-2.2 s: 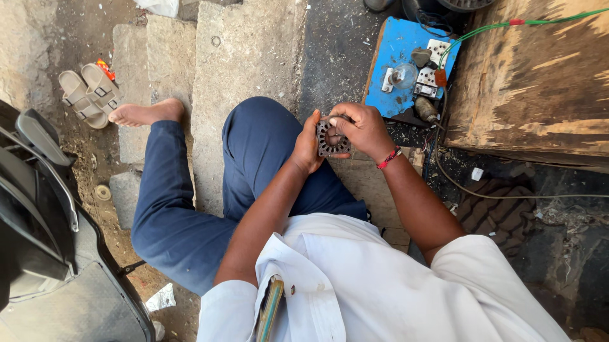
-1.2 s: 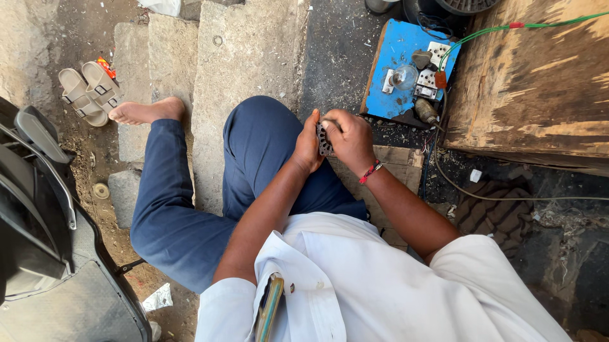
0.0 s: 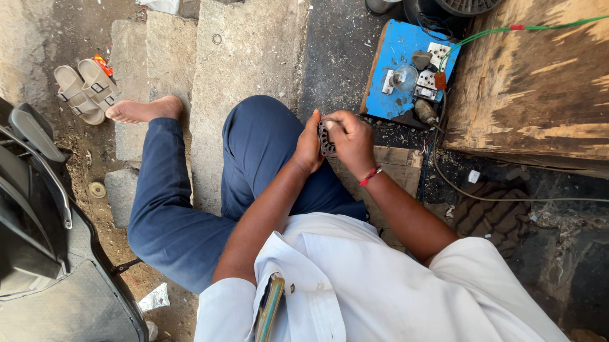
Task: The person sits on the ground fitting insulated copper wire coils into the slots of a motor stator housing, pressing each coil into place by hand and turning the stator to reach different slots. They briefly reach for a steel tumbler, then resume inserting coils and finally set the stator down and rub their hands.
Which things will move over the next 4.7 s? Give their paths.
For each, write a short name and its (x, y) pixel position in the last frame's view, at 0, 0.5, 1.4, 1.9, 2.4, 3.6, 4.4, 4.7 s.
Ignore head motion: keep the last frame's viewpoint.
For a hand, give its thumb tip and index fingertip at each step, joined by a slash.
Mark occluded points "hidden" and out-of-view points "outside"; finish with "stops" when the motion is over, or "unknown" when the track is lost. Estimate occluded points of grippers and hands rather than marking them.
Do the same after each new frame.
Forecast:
square slotted metal stator core: (326, 139) (325, 139) (331, 138) (337, 142) (338, 145) (336, 139) (336, 132) (337, 132)
small dark piece of sandpaper: (334, 123) (332, 124) (334, 125) hidden hidden (345, 127) (337, 142) (337, 144)
left hand: (315, 107)/(338, 116) (314, 106)/(337, 114) (317, 107)/(341, 116) (323, 109)/(348, 123) (327, 112)/(354, 129) (320, 110)/(348, 117) (317, 106)/(349, 109) (316, 106)/(349, 108)
right hand: (329, 123)/(326, 119) (327, 121)/(325, 119) (330, 129)/(329, 122) (333, 133)/(331, 127) (335, 135)/(332, 131) (340, 128)/(339, 124) (331, 145)/(333, 138) (331, 146)/(332, 140)

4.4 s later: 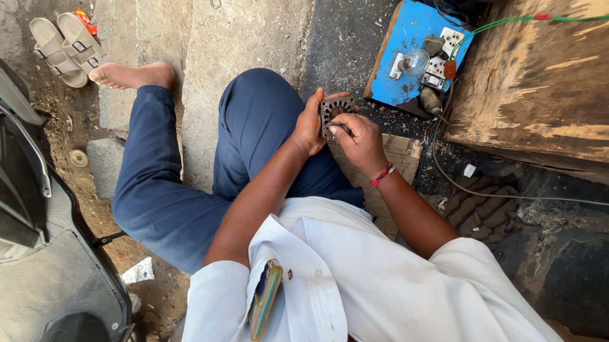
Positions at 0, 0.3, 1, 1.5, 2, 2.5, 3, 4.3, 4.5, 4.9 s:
small dark piece of sandpaper: (338, 126) (338, 128) (337, 130) (337, 129) (337, 131) (338, 132) (340, 132) (367, 120) (362, 128) (368, 120)
left hand: (319, 86)/(351, 92) (318, 86)/(351, 91) (315, 84)/(347, 85) (312, 84)/(344, 83) (310, 84)/(343, 82) (309, 84)/(342, 82) (307, 85)/(340, 82) (318, 85)/(349, 91) stops
right hand: (331, 128)/(333, 122) (331, 130)/(333, 124) (329, 132)/(331, 129) (330, 129)/(332, 127) (330, 129)/(331, 126) (331, 133)/(333, 129) (336, 132)/(337, 129) (360, 124)/(360, 118) stops

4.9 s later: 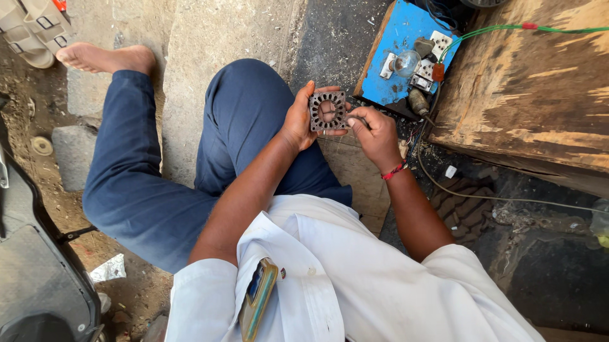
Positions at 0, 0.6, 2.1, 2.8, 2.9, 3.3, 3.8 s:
square slotted metal stator core: (327, 111) (328, 113) (327, 111) (332, 95) (334, 94) (333, 85) (333, 85)
small dark piece of sandpaper: (357, 119) (354, 118) (352, 113) (345, 144) (346, 144) (347, 146) (351, 136)
left hand: (309, 81)/(339, 89) (311, 82)/(339, 92) (311, 83)/(334, 89) (339, 63)/(340, 78) (341, 65)/(339, 79) (323, 55)/(324, 66) (298, 27)/(322, 23)
right hand: (349, 123)/(349, 119) (346, 120)/(347, 115) (349, 111)/(349, 110) (341, 139)/(342, 135) (341, 140)/(342, 135) (346, 148)/(350, 138) (381, 82)/(399, 41)

